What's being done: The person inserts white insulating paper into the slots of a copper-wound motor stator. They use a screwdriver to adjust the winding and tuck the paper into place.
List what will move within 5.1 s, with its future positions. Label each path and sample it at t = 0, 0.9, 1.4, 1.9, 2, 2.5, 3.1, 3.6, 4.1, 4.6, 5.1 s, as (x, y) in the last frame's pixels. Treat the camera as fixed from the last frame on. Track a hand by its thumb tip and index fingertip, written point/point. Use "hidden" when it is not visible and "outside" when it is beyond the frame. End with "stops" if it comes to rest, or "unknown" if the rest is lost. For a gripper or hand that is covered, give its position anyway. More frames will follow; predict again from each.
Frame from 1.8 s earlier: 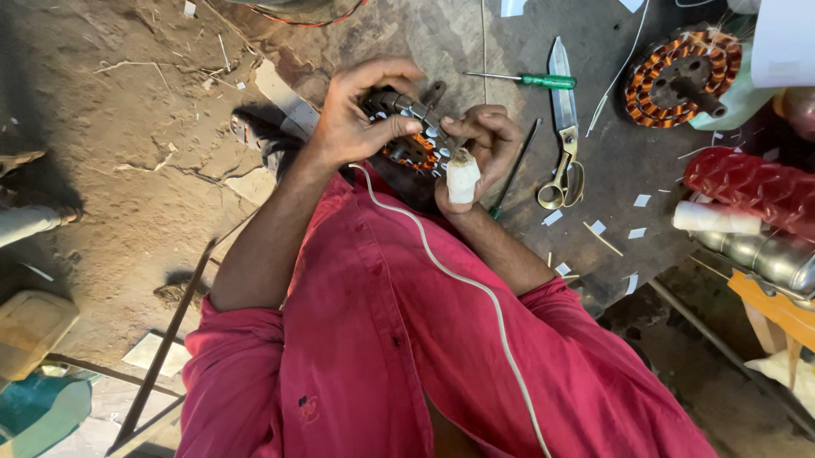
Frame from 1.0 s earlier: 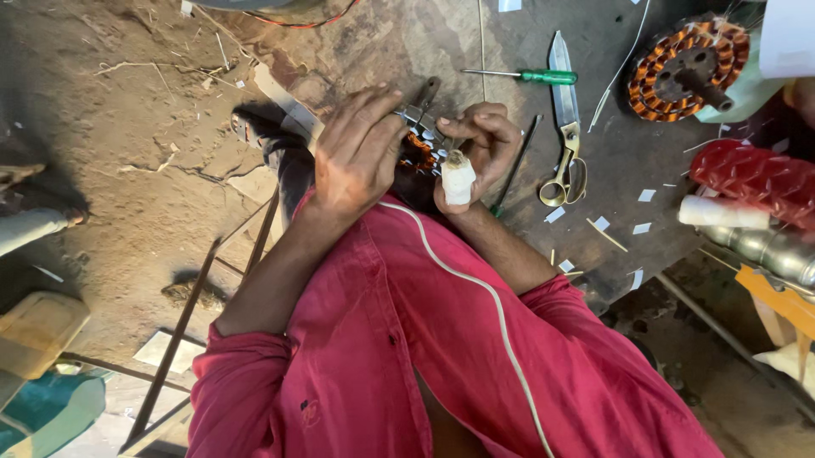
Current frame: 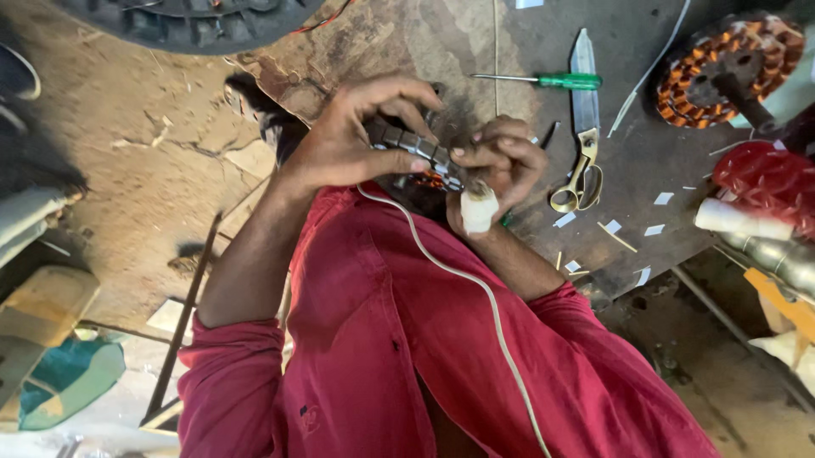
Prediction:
copper-wound stator with paper inserts: (413, 155) (410, 163) (421, 169) (413, 156) (408, 154) (405, 136) (419, 135) (417, 137) (417, 140) (416, 151) (413, 149)
white insulating paper piece: hidden hidden hidden hidden outside (355, 55) (391, 122) (399, 114) (408, 115) (410, 110) (411, 122)
right hand: (455, 194)/(501, 146) (476, 215)/(514, 169) (449, 202)/(488, 165) (457, 177)/(486, 138) (460, 169)/(481, 136) (464, 132)/(449, 71) (478, 139)/(495, 74) (482, 124)/(496, 77) (476, 126)/(496, 79) (473, 141)/(499, 89) (462, 177)/(501, 104)

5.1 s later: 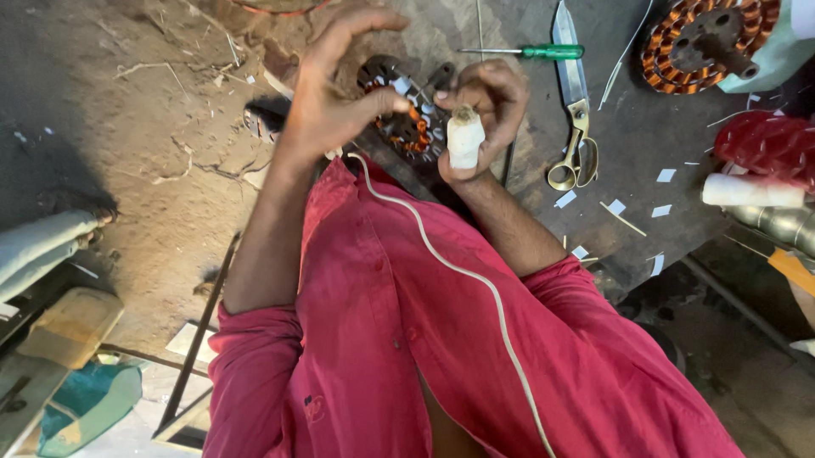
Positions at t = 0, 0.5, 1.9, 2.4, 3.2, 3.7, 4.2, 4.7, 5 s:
copper-wound stator with paper inserts: (405, 114) (403, 113) (401, 112) (401, 104) (426, 122) (428, 129) (425, 131) stops
white insulating paper piece: (401, 87) (410, 101) hidden hidden hidden hidden hidden hidden hidden
white insulating paper piece: hidden hidden outside (374, 97) (407, 80) (409, 90) stops
left hand: (406, 101)/(396, 34) (406, 118)/(431, 54) outside (376, 114)/(367, 76) (410, 87)/(402, 83) (412, 91)/(400, 99) (413, 97)/(402, 98) (406, 95)/(399, 90) (412, 88)/(404, 88)
right hand: (452, 138)/(486, 67) (433, 164)/(481, 92) (436, 123)/(470, 95) (464, 117)/(451, 32) (471, 152)/(496, 73) (453, 175)/(491, 90) (448, 157)/(486, 96) (447, 152)/(483, 97) (445, 159)/(481, 98)

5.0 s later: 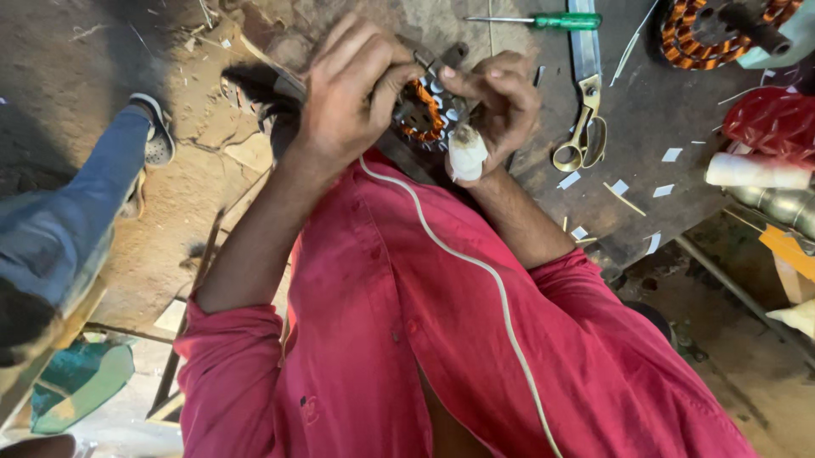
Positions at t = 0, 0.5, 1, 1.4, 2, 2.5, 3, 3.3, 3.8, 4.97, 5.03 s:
copper-wound stator with paper inserts: (423, 107) (413, 97) (417, 102) (408, 100) (420, 106) (422, 107) (406, 98) (403, 99) (403, 105) (407, 97) (412, 112)
white insulating paper piece: (407, 65) (408, 66) (415, 90) (408, 84) (407, 95) (417, 103) (415, 109) (414, 105) hidden hidden hidden
left hand: (412, 60)/(403, 60) (418, 101)/(434, 4) (426, 112)/(432, 44) (419, 109)/(411, 51) (412, 108)/(403, 100) (409, 104)/(405, 95) (412, 115)/(419, 42) (413, 125)/(429, 55) (418, 124)/(419, 74) (412, 102)/(444, 33) (404, 70)/(441, 5)
right hand: (450, 142)/(490, 72) (450, 126)/(494, 79) (446, 144)/(493, 95) (450, 168)/(491, 102) (438, 162)/(490, 109) (434, 160)/(485, 111) (439, 182)/(486, 122) (445, 184)/(493, 135) (442, 181)/(490, 139) (425, 170)/(472, 131) (424, 169)/(468, 131)

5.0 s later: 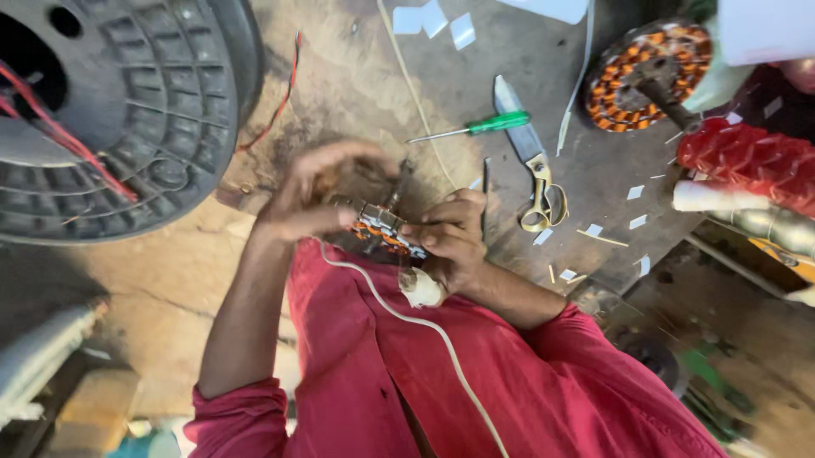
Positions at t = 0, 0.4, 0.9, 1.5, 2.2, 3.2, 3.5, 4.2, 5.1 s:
copper-wound stator with paper inserts: (379, 229) (380, 231) (375, 226) (386, 218) (369, 204) (370, 218) (370, 222) (362, 218) (366, 223)
right hand: (402, 272)/(432, 240) (389, 248)/(413, 226) (404, 229)/(427, 217) (449, 197)/(424, 128) (414, 217)/(419, 145) (383, 221)/(413, 181) (378, 222)/(414, 191) (379, 244)/(420, 210) (386, 243)/(418, 209)

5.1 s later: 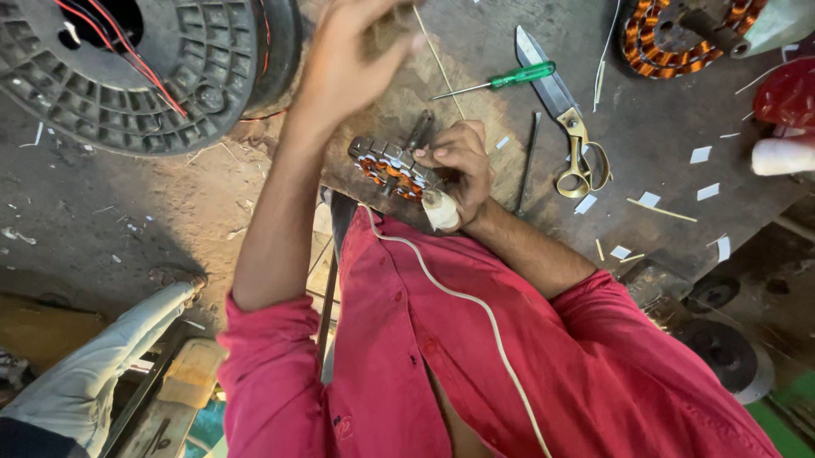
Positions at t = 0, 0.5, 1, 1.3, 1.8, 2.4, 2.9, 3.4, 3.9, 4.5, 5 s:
copper-wound stator with paper inserts: (392, 169) (391, 169) (403, 157) (403, 157) (391, 165) (410, 158) (419, 178) (399, 182) (398, 179) (387, 175) (386, 182)
white insulating paper piece: hidden hidden hidden outside (335, 91) (381, 154) (402, 161) (364, 193) (367, 209) (373, 189) (373, 210)
right hand: (413, 191)/(441, 154) (421, 184)/(445, 148) (450, 151)/(469, 112) (443, 155)/(463, 116) (423, 164)/(428, 95) (456, 175)/(463, 111) (459, 167)/(468, 122) (428, 173)/(440, 128) (426, 169)/(440, 124) (430, 166)/(444, 127) (426, 174)/(445, 140)

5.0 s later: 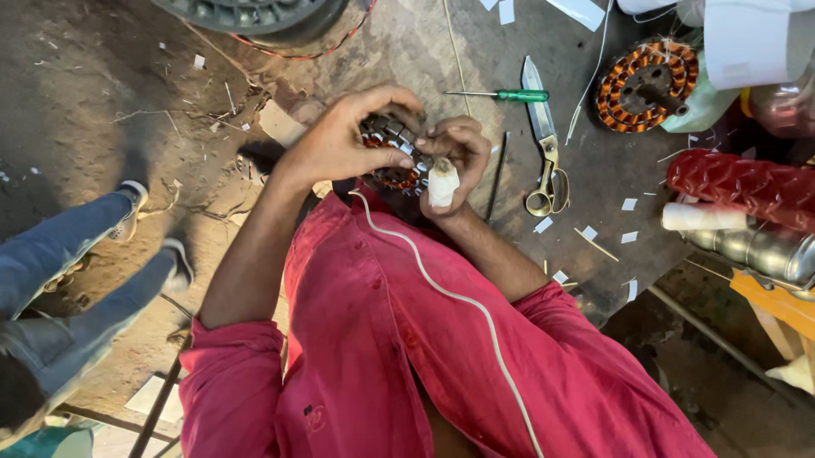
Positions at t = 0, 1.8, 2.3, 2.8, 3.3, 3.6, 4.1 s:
white insulating paper piece: (489, 3) hidden (403, 32) (372, 138) (380, 129) (384, 127) (395, 144)
left hand: (407, 164)/(414, 107) (467, 8)/outside (401, 39)/(399, 9) (382, 146)/(372, 124) (392, 137)/(383, 125) (390, 133)/(378, 131) (402, 157)/(384, 133)
right hand: (428, 158)/(454, 131) (413, 172)/(433, 157) (439, 165)/(448, 112) (435, 131)/(444, 74) (432, 128)/(449, 75) (425, 139)/(445, 88) (418, 178)/(444, 130)

